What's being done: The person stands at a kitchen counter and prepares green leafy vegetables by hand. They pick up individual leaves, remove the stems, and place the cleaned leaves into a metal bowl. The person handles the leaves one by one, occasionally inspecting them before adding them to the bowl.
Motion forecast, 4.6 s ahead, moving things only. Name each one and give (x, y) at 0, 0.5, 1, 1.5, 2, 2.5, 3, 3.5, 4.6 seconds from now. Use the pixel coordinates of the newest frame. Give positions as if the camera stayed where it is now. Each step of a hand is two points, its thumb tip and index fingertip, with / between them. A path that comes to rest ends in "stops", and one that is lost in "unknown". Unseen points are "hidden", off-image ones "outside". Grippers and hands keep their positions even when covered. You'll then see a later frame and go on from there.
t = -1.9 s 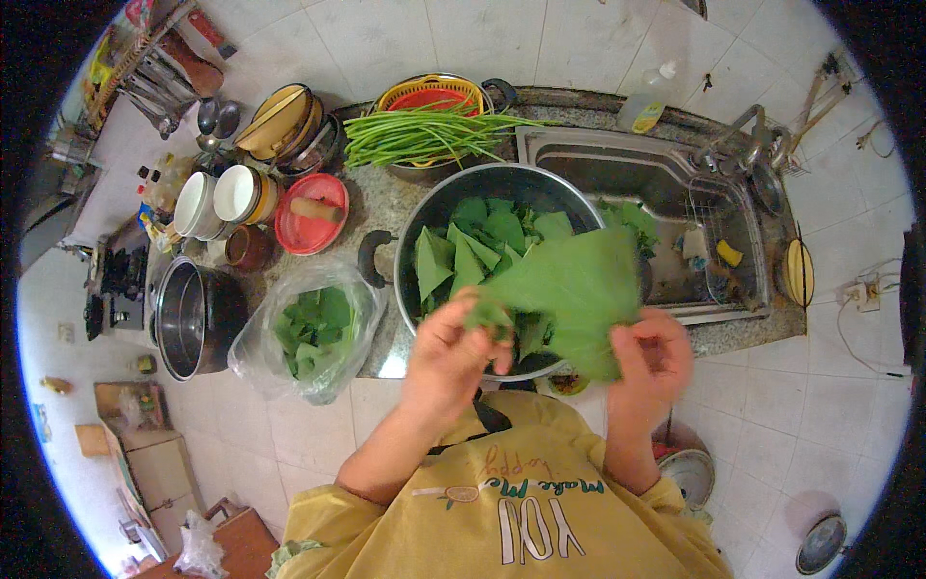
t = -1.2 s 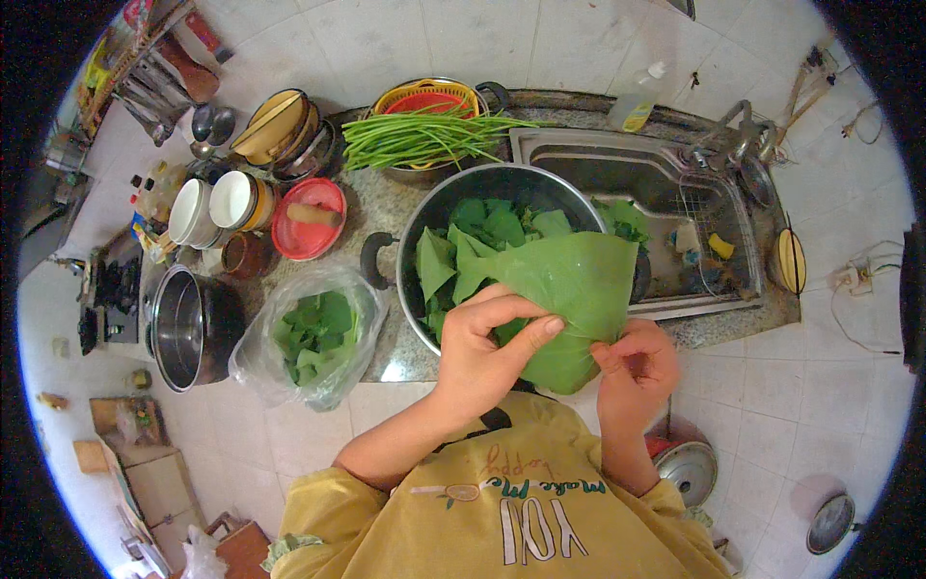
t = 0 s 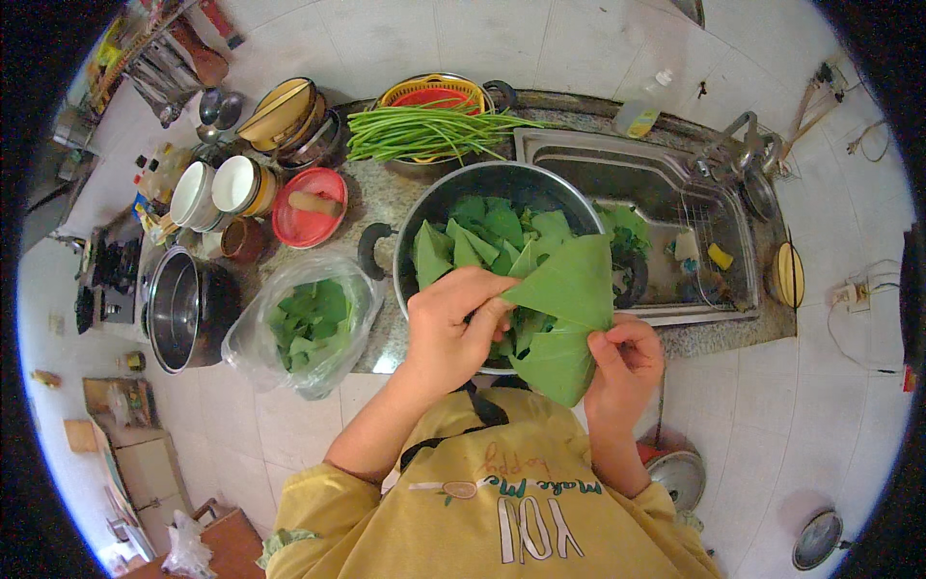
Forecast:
large green leaf: (564, 311) (579, 288) (577, 270) (565, 274) (556, 262) (536, 268) (547, 281) (526, 282) (542, 275)
left hand: (506, 296)/(517, 291) (458, 280)/(480, 271) (551, 364)/(557, 338) (551, 340)/(556, 349) (546, 338)/(562, 331) (551, 320)/(552, 317) (507, 322)/(523, 317) (504, 297)/(505, 292) (426, 289)/(429, 296)
right hand: (586, 341)/(607, 339) (602, 317)/(617, 300) (582, 319)/(599, 295) (570, 323)/(589, 308) (585, 302)/(588, 279) (559, 320)/(564, 299) (565, 321)/(578, 310) (542, 329)/(546, 321) (569, 341)/(563, 341)

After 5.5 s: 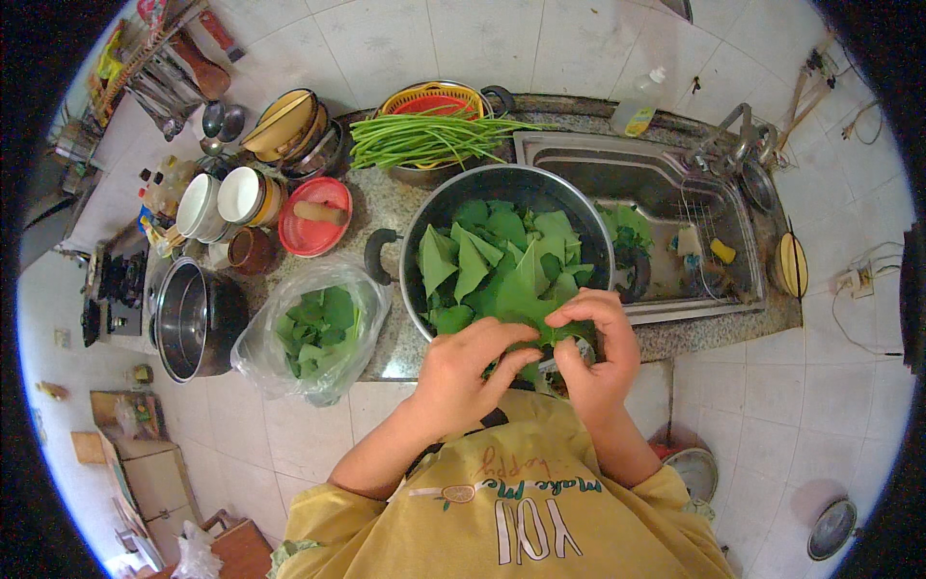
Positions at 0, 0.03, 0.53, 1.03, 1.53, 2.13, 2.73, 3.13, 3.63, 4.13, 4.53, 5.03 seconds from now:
large green leaf: (532, 316) (532, 316) (534, 339) (528, 334) (528, 340) (513, 368) (450, 321) (417, 309) hidden hidden hidden hidden
bunch of green stem scraps: hidden hidden hidden hidden hidden hidden hidden (364, 303) (508, 292) (651, 378) (600, 394) hidden
left hand: (528, 352)/(529, 333) (529, 354)/(529, 335) (509, 334)/(503, 336) (497, 309)/(500, 314) (521, 336)/(516, 325) (511, 362)/(506, 357) (418, 290)/(427, 300) (375, 290)/(391, 286) (512, 295)/(531, 271) (611, 327)/(617, 306) (508, 275)/(531, 267) (418, 274)/(451, 268)
right hand: (564, 337)/(565, 317) (564, 337)/(566, 316) (533, 345)/(543, 311) (529, 336)/(536, 316) (527, 344)/(532, 325) (525, 365)/(522, 356) (517, 287)/(519, 279) (524, 273)/(527, 252) (500, 347)/(517, 300) (638, 375)/(650, 361) (598, 392)/(603, 391) (588, 394)/(592, 395)

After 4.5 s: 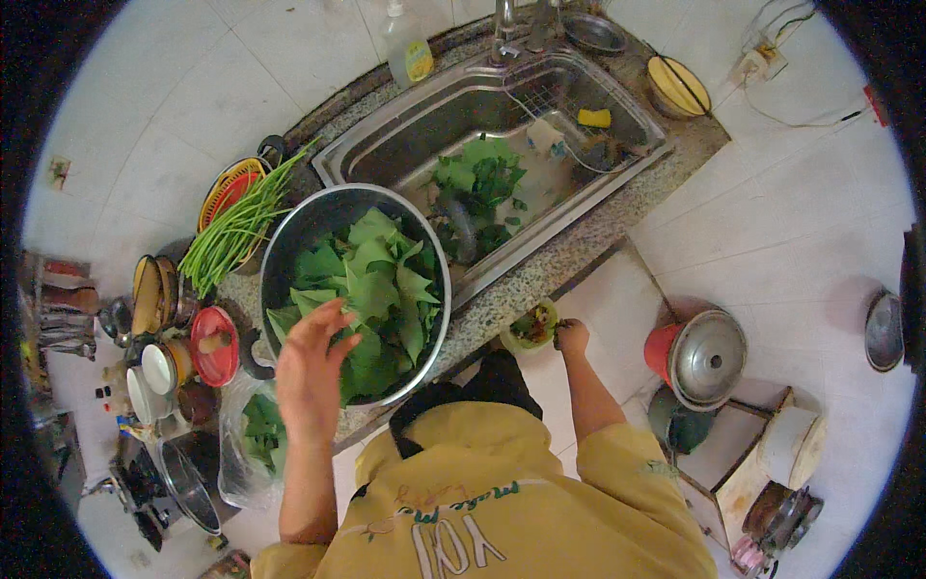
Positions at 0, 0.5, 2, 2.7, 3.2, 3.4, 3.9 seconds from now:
lobed green leaf: hidden hidden hidden (271, 422) (244, 442) (246, 432) (242, 426)
left hand: (285, 348)/(325, 310) (240, 386)/(272, 355) (316, 419)/(311, 418) (274, 412)/(269, 411) (236, 438)/(235, 436) (271, 464)/(266, 463) (225, 447)/(231, 431)
right hand: (558, 326)/(563, 321) (556, 330)/(560, 328) (375, 261)/(394, 309) (296, 352)/(319, 381) (287, 374)/(305, 394) (264, 397)/(266, 409) (241, 414)/(235, 402)

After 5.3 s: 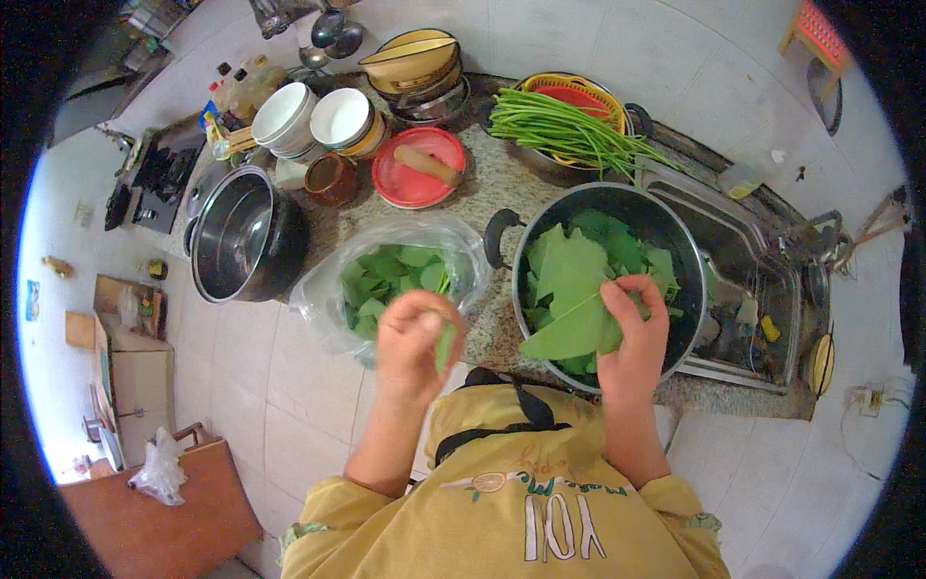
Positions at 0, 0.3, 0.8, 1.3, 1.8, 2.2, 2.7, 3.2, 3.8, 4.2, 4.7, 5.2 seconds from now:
lobed green leaf: (576, 301) (608, 299) (716, 331) (758, 355) (753, 333) (755, 328) (760, 301) (750, 313) (744, 326) (742, 340) (776, 355) (789, 368)
left hand: (434, 317)/(440, 315) (520, 332)/(523, 329) (635, 400)/(645, 404) (731, 288)/(737, 285) (750, 283)/(745, 285) (752, 303)/(750, 298) (737, 324)/(753, 321) (734, 373)/(742, 351) (729, 304)/(736, 256) (737, 304)/(743, 285) (774, 346)/(784, 312) (785, 353)/(803, 333)
right hand: (592, 313)/(599, 292) (628, 297)/(637, 298) (733, 345)/(743, 348) (752, 380)/(774, 368) (761, 354)/(786, 335) (763, 344)/(786, 327) (770, 337)/(771, 319) (760, 330)/(755, 338) (752, 330)/(747, 327) (754, 334)/(752, 324) (780, 352)/(777, 333) (787, 360)/(787, 343)

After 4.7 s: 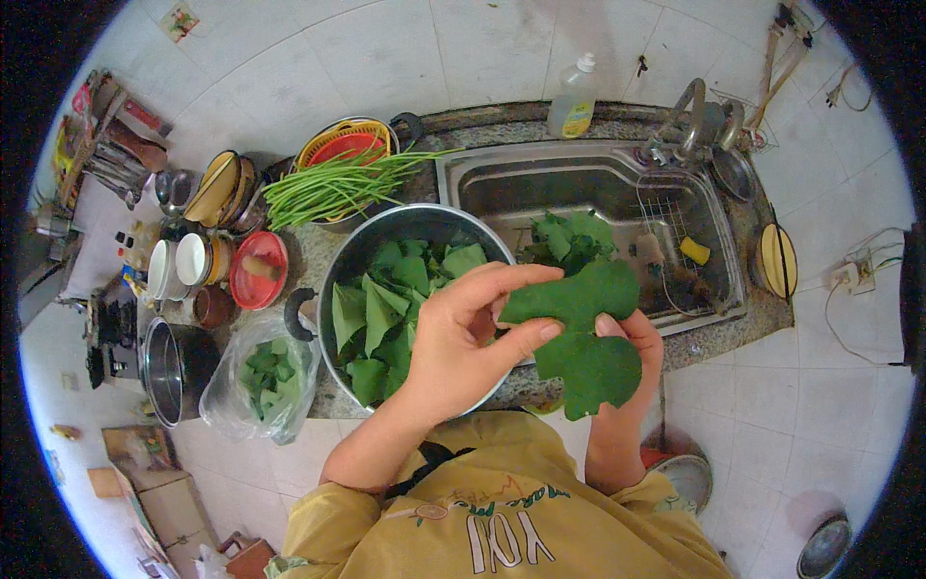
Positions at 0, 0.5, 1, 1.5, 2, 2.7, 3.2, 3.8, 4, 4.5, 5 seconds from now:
lobed green leaf: (582, 333) (624, 337) (633, 341) (628, 355) (624, 326) (600, 336) (610, 316) (619, 276) (638, 261) (605, 254) (496, 277)
left hand: (551, 330)/(551, 274) (571, 335)/(588, 295) (594, 356)/(586, 312) (569, 330)/(569, 305) (534, 219)/(542, 203) (614, 280)/(616, 276) (545, 216)/(556, 191) (582, 312)/(587, 321) (561, 316)/(588, 315) (567, 278)/(572, 263) (479, 354)/(486, 345)
right hand: (603, 320)/(593, 294) (623, 326)/(621, 299) (645, 335)/(634, 312) (641, 339)/(634, 315) (625, 320)/(620, 296) (603, 324)/(598, 301) (627, 307)/(631, 287) (628, 279)/(638, 268) (652, 265)/(665, 254) (624, 262)/(643, 245) (528, 284)/(538, 265)

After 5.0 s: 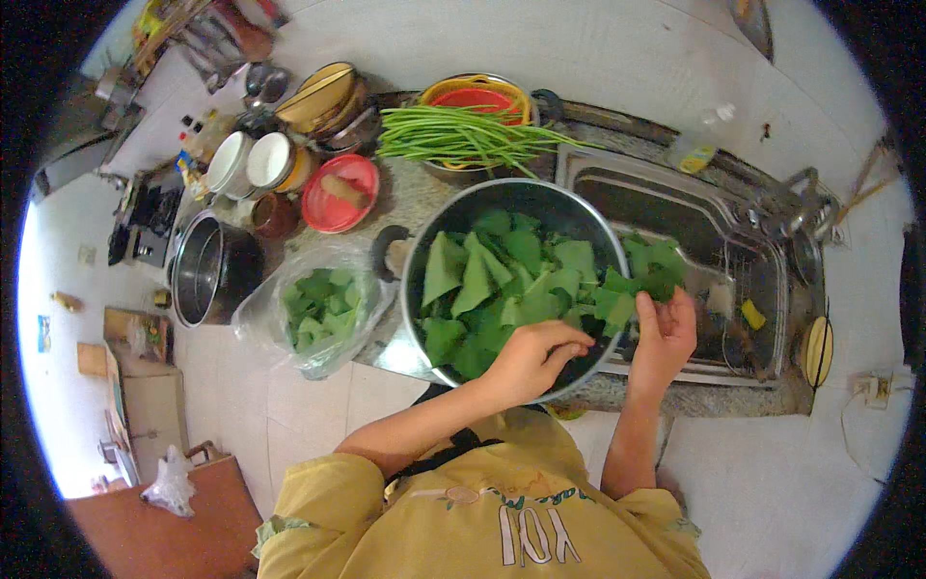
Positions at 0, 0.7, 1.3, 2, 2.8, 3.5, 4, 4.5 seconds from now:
lobed green leaf: (637, 287) (470, 284) (470, 284) hidden hidden hidden hidden hidden
heart-shaped green leaf: hidden (322, 300) (319, 286) (442, 324) (438, 326) (450, 327) (474, 321) (474, 333)
left hand: (578, 351)/(586, 344) (323, 303)/(324, 290) (309, 282)/(315, 277) (356, 322)/(353, 285) (359, 311)/(358, 271) (337, 257)/(343, 249) (438, 408)/(453, 391) (466, 384)/(474, 377)
right hand: (643, 300)/(655, 286) (504, 311)/(503, 295) (462, 331)/(459, 319) (468, 340)/(463, 341) (463, 341)/(463, 345) (477, 344)/(479, 318) (503, 346)/(503, 322) (503, 344)/(505, 320)

